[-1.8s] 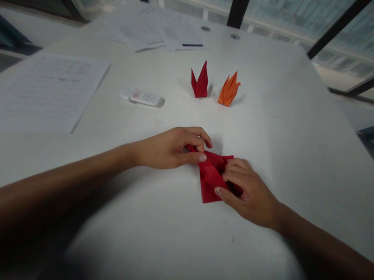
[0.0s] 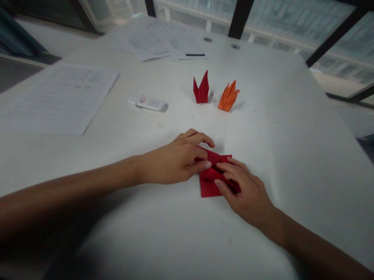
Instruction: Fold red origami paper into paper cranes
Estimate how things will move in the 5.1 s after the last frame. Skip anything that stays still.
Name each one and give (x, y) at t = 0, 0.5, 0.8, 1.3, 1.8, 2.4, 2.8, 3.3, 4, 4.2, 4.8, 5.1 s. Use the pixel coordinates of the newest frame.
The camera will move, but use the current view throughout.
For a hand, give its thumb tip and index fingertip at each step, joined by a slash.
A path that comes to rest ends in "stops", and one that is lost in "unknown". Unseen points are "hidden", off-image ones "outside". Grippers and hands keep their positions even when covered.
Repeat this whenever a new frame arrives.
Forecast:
partly folded red origami paper: (214, 170) (213, 172) (213, 171) (211, 171) (212, 170) (213, 171) (212, 172) (212, 172) (212, 161) (214, 159) (218, 165) (221, 167)
left hand: (209, 164)/(206, 171) (209, 166)/(207, 167) (204, 175)/(203, 174) (201, 162)/(202, 156) (196, 150)/(196, 147) (195, 157)/(199, 146) (188, 145)/(193, 143) (188, 146)/(193, 143) (204, 169)/(211, 152) (203, 164)/(207, 162) (204, 165)/(211, 172) (214, 169)/(217, 151)
right hand: (219, 179)/(216, 169) (225, 182)/(216, 172) (224, 180)/(220, 163) (220, 185)/(212, 183) (218, 187)/(213, 187) (213, 188)/(207, 175) (215, 187)/(208, 176) (216, 187)/(208, 174) (234, 172)/(222, 163) (236, 171)/(223, 160) (228, 165)/(230, 168) (232, 166)/(231, 169)

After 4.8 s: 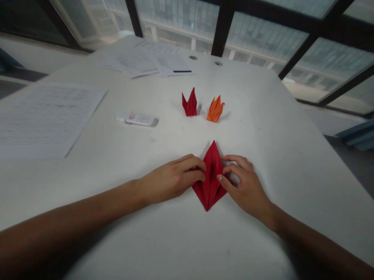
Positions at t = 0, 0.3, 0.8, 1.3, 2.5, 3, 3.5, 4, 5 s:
partly folded red origami paper: (211, 176) (214, 178) (208, 175) (202, 167) (209, 177) (210, 180) (209, 177) (208, 177) (211, 175)
left hand: (198, 178)/(205, 184) (207, 180)/(209, 163) (203, 167)/(201, 169) (206, 170)/(205, 169) (208, 173)/(205, 155) (201, 185)/(213, 182) (202, 187)/(213, 170) (204, 190)/(215, 169) (201, 190)/(217, 179)
right hand: (221, 175)/(223, 178) (224, 176)/(224, 179) (219, 190)/(209, 176) (238, 192)/(226, 164) (220, 176)/(222, 172) (221, 176)/(221, 170) (218, 189)/(213, 172) (217, 189)/(212, 176) (227, 172)/(230, 157)

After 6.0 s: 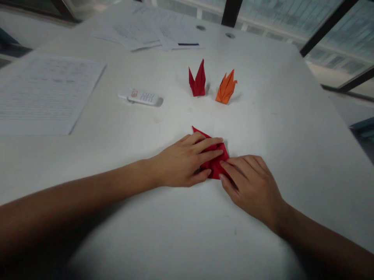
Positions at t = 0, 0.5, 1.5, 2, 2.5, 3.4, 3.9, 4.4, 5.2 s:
left hand: (210, 172)/(223, 153) (211, 172)/(226, 152) (206, 179)/(225, 156) (210, 173)/(222, 157) (210, 157)/(225, 138) (207, 158)/(216, 138) (210, 170)/(212, 165) (204, 162)/(209, 162) (201, 153)/(214, 156)
right hand: (224, 174)/(222, 166) (225, 179)/(227, 178) (228, 179)/(228, 171) (230, 174)/(231, 180) (229, 173)/(220, 169) (214, 192)/(207, 174) (218, 192)/(214, 184) (218, 182)/(217, 167) (219, 182)/(214, 180)

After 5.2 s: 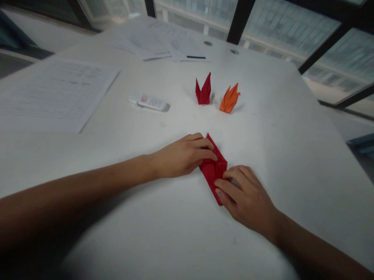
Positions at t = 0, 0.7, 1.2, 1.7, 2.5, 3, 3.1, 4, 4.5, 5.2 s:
partly folded red origami paper: (213, 167) (221, 171) (221, 169) (223, 165) (224, 166) (223, 174) (221, 173) (216, 171) (216, 173) (207, 182)
left hand: (203, 159)/(216, 162) (209, 185)/(213, 184) (212, 182)/(209, 173) (208, 169)/(206, 170) (220, 166)/(206, 177) (225, 198)/(219, 174) (224, 191)/(220, 163) (206, 152)/(213, 154) (206, 158)/(212, 157) (198, 161)/(216, 157)
right hand: (221, 188)/(215, 186) (236, 173)/(230, 165) (234, 168)/(235, 157) (244, 165)/(234, 155) (235, 167)/(234, 158) (231, 174)/(233, 157) (227, 175)/(232, 157) (224, 183)/(225, 162) (232, 171)/(229, 163) (226, 182)/(216, 178)

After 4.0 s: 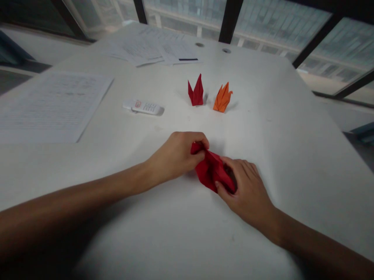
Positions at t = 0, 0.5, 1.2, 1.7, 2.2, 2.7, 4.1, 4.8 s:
partly folded red origami paper: (212, 170) (212, 172) (204, 181) (203, 184) (200, 186) (201, 192) (197, 186) (201, 182)
left hand: (200, 152)/(208, 153) (201, 158)/(207, 157) (193, 161)/(211, 156) (197, 167)/(196, 168) (189, 164)/(193, 165) (194, 169)/(205, 171) (187, 191)/(198, 195) (186, 188)/(190, 195)
right hand: (221, 181)/(220, 160) (228, 169)/(224, 161) (222, 180)/(213, 177) (225, 176)/(221, 176) (221, 179)/(220, 186) (218, 186)/(210, 183) (214, 200)/(209, 199) (218, 198)/(214, 199)

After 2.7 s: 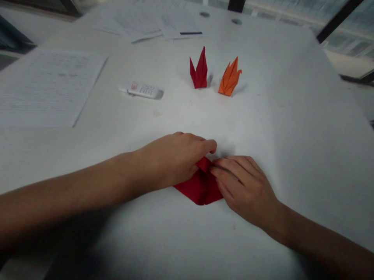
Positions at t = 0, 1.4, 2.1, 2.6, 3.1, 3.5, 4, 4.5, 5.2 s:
partly folded red origami paper: (202, 182) (198, 176) (203, 172) (202, 172) (203, 170) (203, 169) (204, 179) (206, 182) (207, 180)
left hand: (195, 158)/(207, 160) (186, 182)/(198, 186) (186, 178)/(190, 185) (190, 181)/(199, 182) unknown
right hand: (220, 177)/(212, 173) (216, 190)/(210, 189) (220, 188)/(215, 189) (217, 186)/(213, 183) (219, 182)/(213, 178) (219, 181)/(217, 181) (216, 184)/(219, 184) (216, 182)/(221, 188) (222, 188)/(224, 194)

